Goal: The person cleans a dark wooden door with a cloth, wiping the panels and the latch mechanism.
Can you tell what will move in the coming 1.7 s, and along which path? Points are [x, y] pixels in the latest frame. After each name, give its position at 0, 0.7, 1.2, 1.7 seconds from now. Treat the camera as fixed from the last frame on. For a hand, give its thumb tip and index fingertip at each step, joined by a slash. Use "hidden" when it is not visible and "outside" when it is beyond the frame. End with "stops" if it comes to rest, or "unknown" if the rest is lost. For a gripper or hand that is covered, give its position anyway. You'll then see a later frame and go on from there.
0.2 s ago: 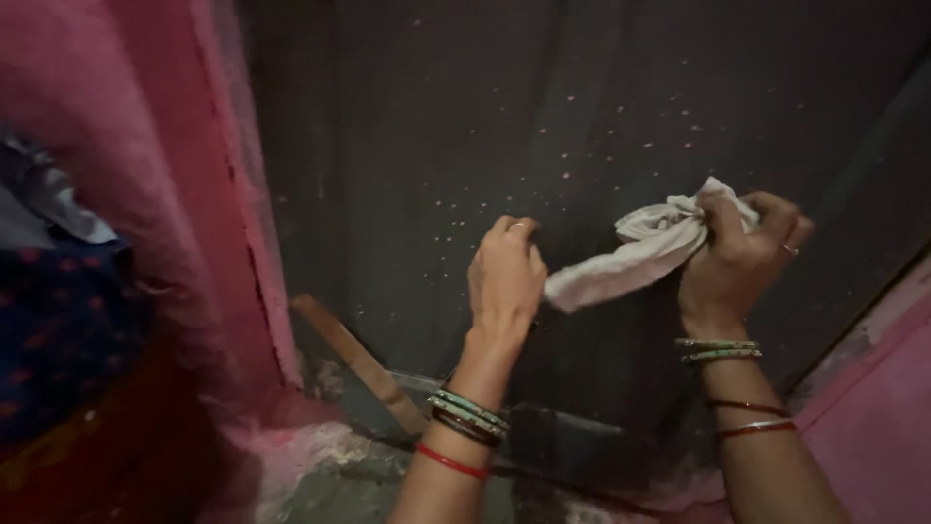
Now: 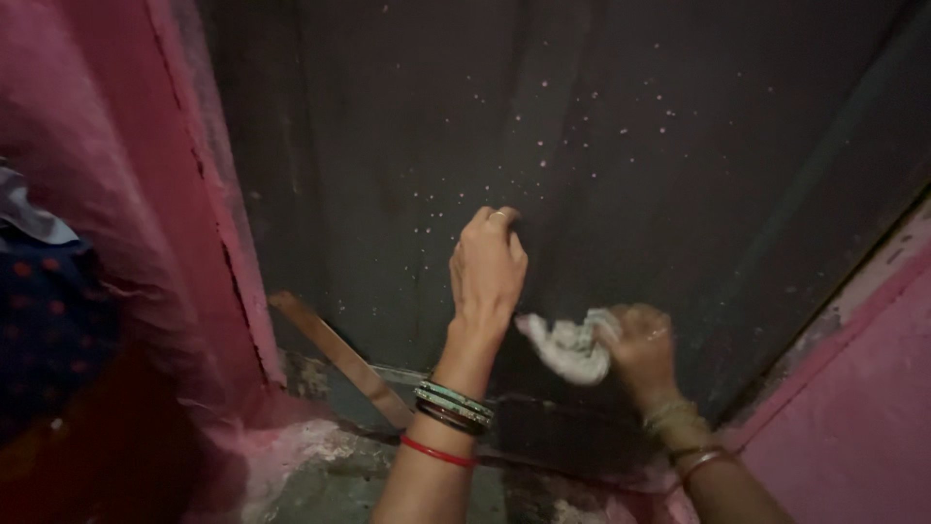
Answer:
white cloth: [576, 346] [629, 405] [705, 354] [669, 270]
left hand: [507, 228]/[515, 213] [584, 262]/[594, 250] [578, 269]/[590, 256] [577, 271]/[591, 260]
right hand: [609, 334]/[603, 326] [646, 370]/[638, 357] [753, 313]/[774, 316] [741, 243]/[762, 237]

